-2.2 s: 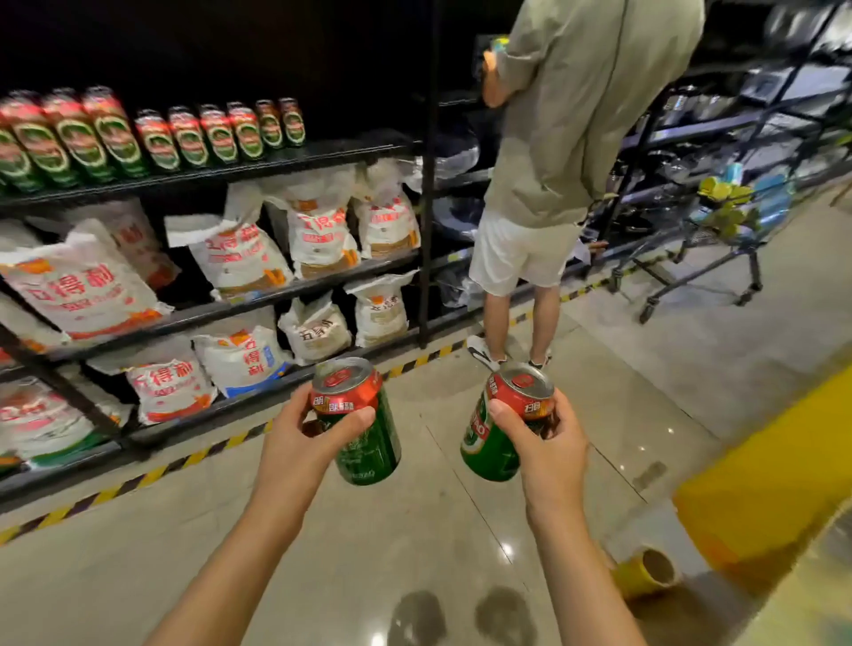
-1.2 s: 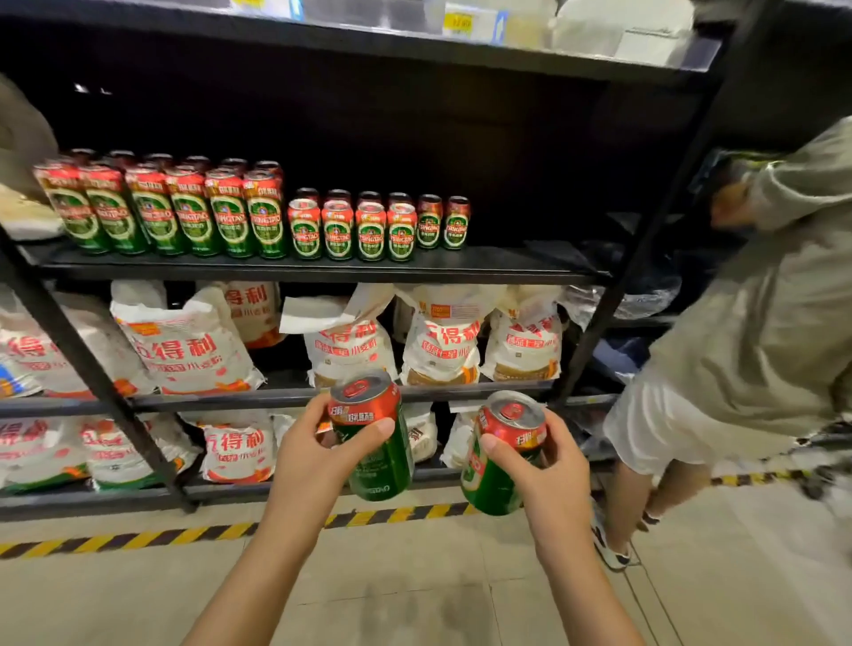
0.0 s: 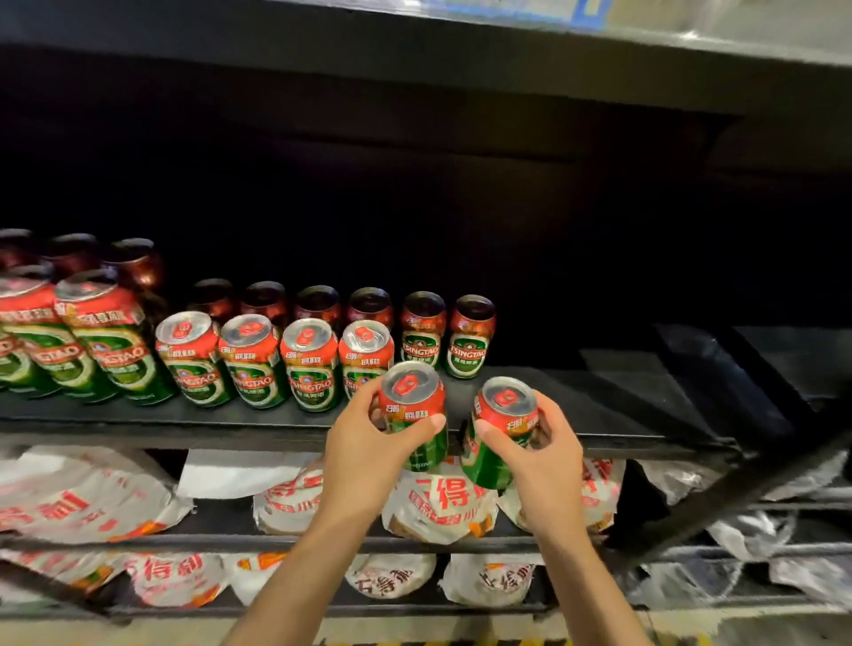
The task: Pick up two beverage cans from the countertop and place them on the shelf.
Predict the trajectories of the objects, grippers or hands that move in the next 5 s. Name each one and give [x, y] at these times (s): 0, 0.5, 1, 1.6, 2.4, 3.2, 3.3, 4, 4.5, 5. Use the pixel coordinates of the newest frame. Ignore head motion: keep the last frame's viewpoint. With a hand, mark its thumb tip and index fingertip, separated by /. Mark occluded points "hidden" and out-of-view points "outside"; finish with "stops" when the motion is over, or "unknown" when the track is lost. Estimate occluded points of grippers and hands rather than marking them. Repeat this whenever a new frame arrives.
green and red beer can: [414, 416] [434, 373] [433, 362] [434, 370] [439, 376] [433, 376] [434, 376] [428, 375] [428, 377] [423, 371]
green and red beer can: [499, 432] [488, 371] [485, 365] [486, 371] [488, 370] [485, 369] stops
left hand: [443, 420]/[410, 376] [459, 383]/[427, 350] [457, 370]/[409, 338] [445, 391]/[402, 355] [452, 396]/[401, 366] [455, 392]/[397, 372] [455, 394]/[403, 374] [452, 394]/[395, 379] [446, 403]/[402, 384] [445, 392]/[396, 382]
right hand: [474, 431]/[507, 392] [467, 379]/[490, 343] [464, 377]/[489, 339] [455, 397]/[492, 355] [462, 395]/[494, 355] [461, 394]/[487, 354] [461, 394]/[487, 354] [462, 393]/[492, 354] [465, 393]/[491, 352] [461, 394]/[485, 355]

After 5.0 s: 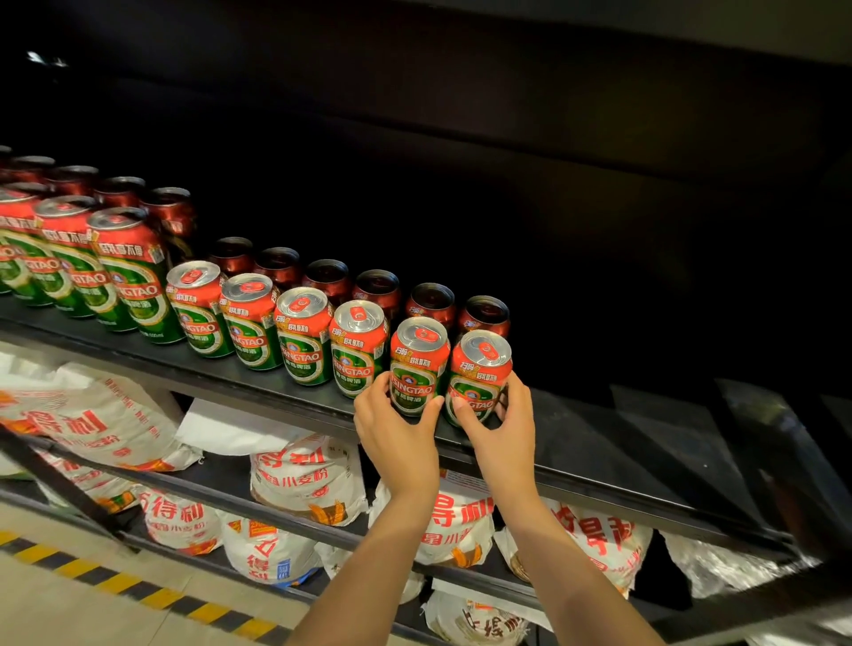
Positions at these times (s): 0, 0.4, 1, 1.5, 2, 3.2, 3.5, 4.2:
left hand: [438, 393]/[389, 372] [428, 399]/[386, 372] [429, 397]/[393, 376] [398, 421]/[384, 383] [295, 576]/[310, 569] unknown
right hand: [453, 398]/[490, 362] [453, 407]/[491, 368] [450, 405]/[487, 366] [475, 409]/[505, 379] outside unknown

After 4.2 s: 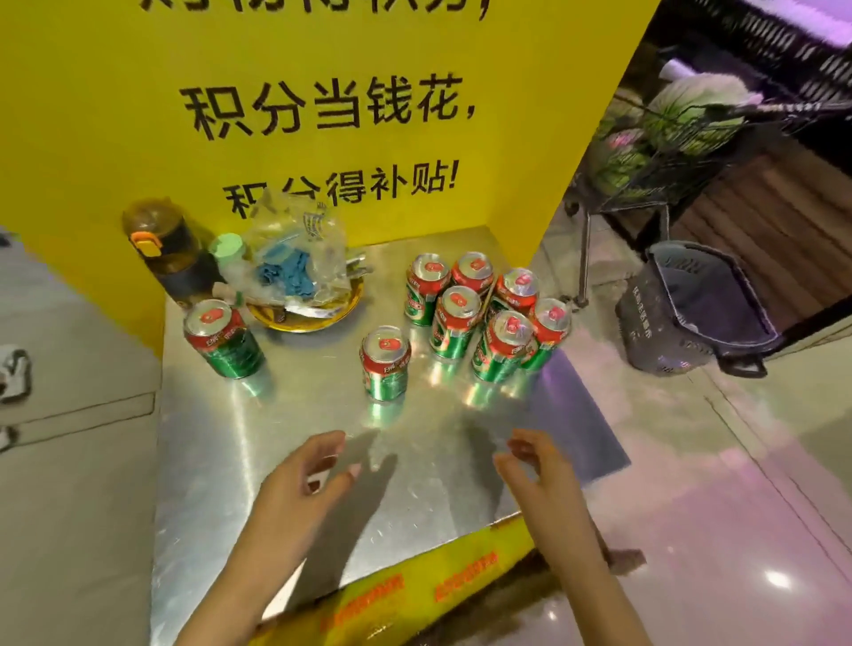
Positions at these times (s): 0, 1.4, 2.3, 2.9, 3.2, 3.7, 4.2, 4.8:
green and red beer can: [386, 364] [386, 369] outside hidden hidden hidden hidden hidden
green and red beer can: [502, 346] [493, 362] [214, 542] hidden hidden hidden hidden hidden
left hand: [355, 468]/[354, 438] [421, 382]/[373, 338] outside unknown
right hand: [497, 459]/[502, 438] [459, 372]/[499, 338] [162, 610]/[171, 510] unknown

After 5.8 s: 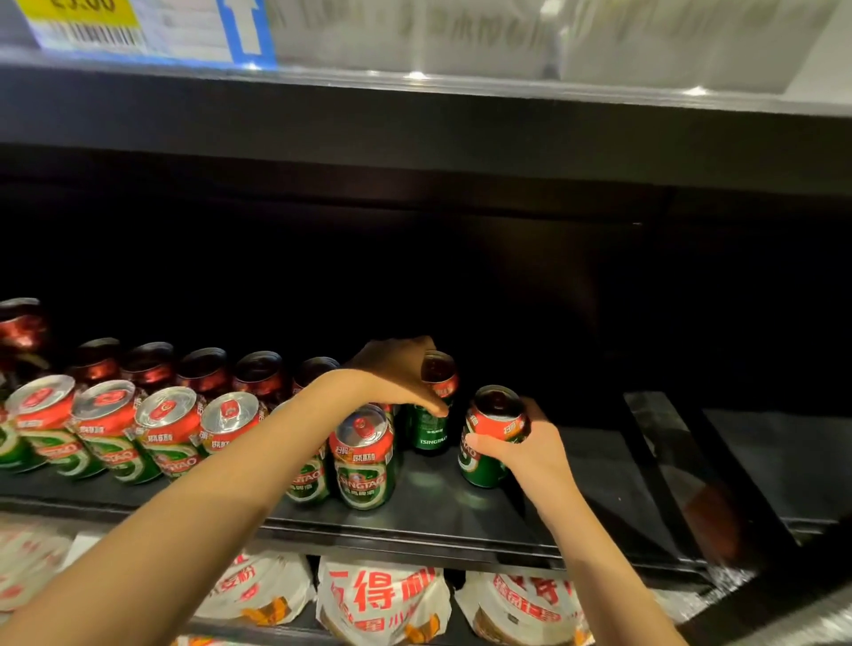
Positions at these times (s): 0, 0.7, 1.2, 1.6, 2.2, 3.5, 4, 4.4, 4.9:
green and red beer can: [491, 434] [485, 416] stops
left hand: [454, 414]/[436, 365] [443, 423]/[445, 366] [446, 406]/[450, 371] [446, 407]/[447, 363] [445, 410]/[441, 367] [444, 400]/[437, 359] [444, 399]/[435, 364] [442, 398]/[434, 361] [436, 390]/[429, 350]
right hand: [464, 447]/[492, 404] [458, 441]/[495, 385] [457, 446]/[491, 405] [450, 453]/[492, 408] [454, 451]/[493, 404] [457, 447]/[491, 406] [460, 445]/[488, 409] [461, 447]/[489, 410] [502, 475]/[538, 443]

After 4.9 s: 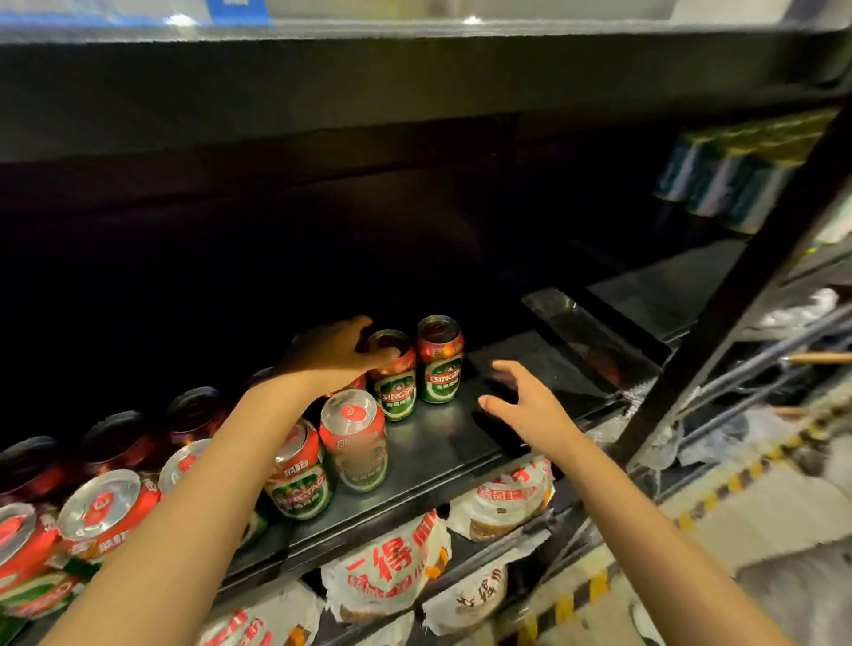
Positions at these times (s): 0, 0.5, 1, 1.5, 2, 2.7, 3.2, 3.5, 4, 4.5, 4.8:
left hand: [399, 352]/[370, 321] outside/[798, 593] unknown
right hand: [479, 399]/[492, 362] outside unknown

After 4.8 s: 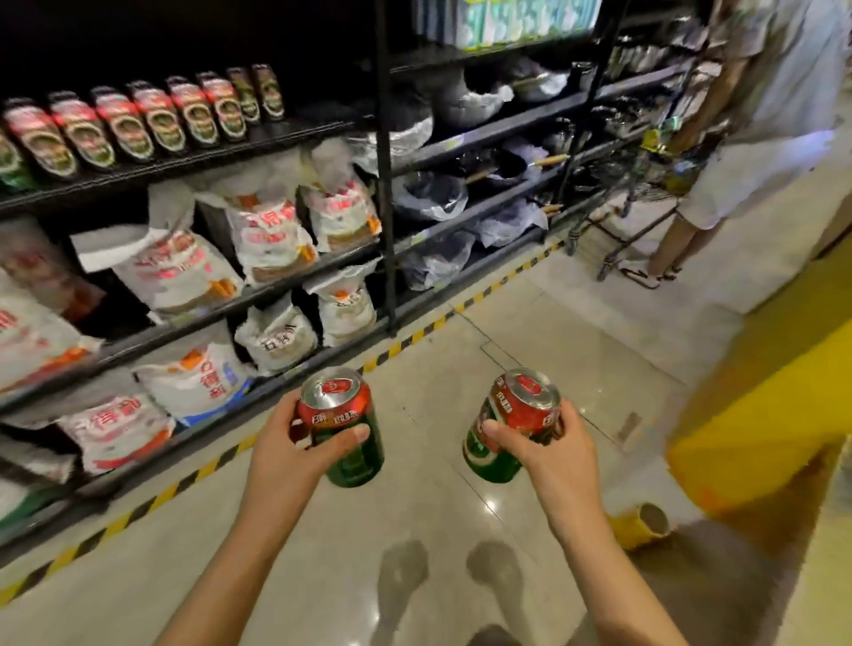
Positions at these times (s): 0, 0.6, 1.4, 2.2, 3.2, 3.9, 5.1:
green and red beer can: [341, 426] [285, 246] [244, 140] [267, 91] [264, 83] [256, 100] [257, 100]
green and red beer can: [510, 425] [384, 225] [319, 139] [295, 93] [289, 92] [281, 95] [283, 101]
left hand: [370, 428]/[329, 377] [300, 235]/[270, 211] [259, 130]/[237, 115] [281, 83]/[257, 68] [265, 65]/[244, 40] [263, 88]/[252, 81] [259, 89]/[250, 71]
right hand: [481, 429]/[520, 384] [364, 230]/[380, 203] [301, 138]/[315, 124] [285, 97]/[287, 82] [279, 99]/[284, 79] [271, 100]/[276, 81] [279, 111]/[282, 92]

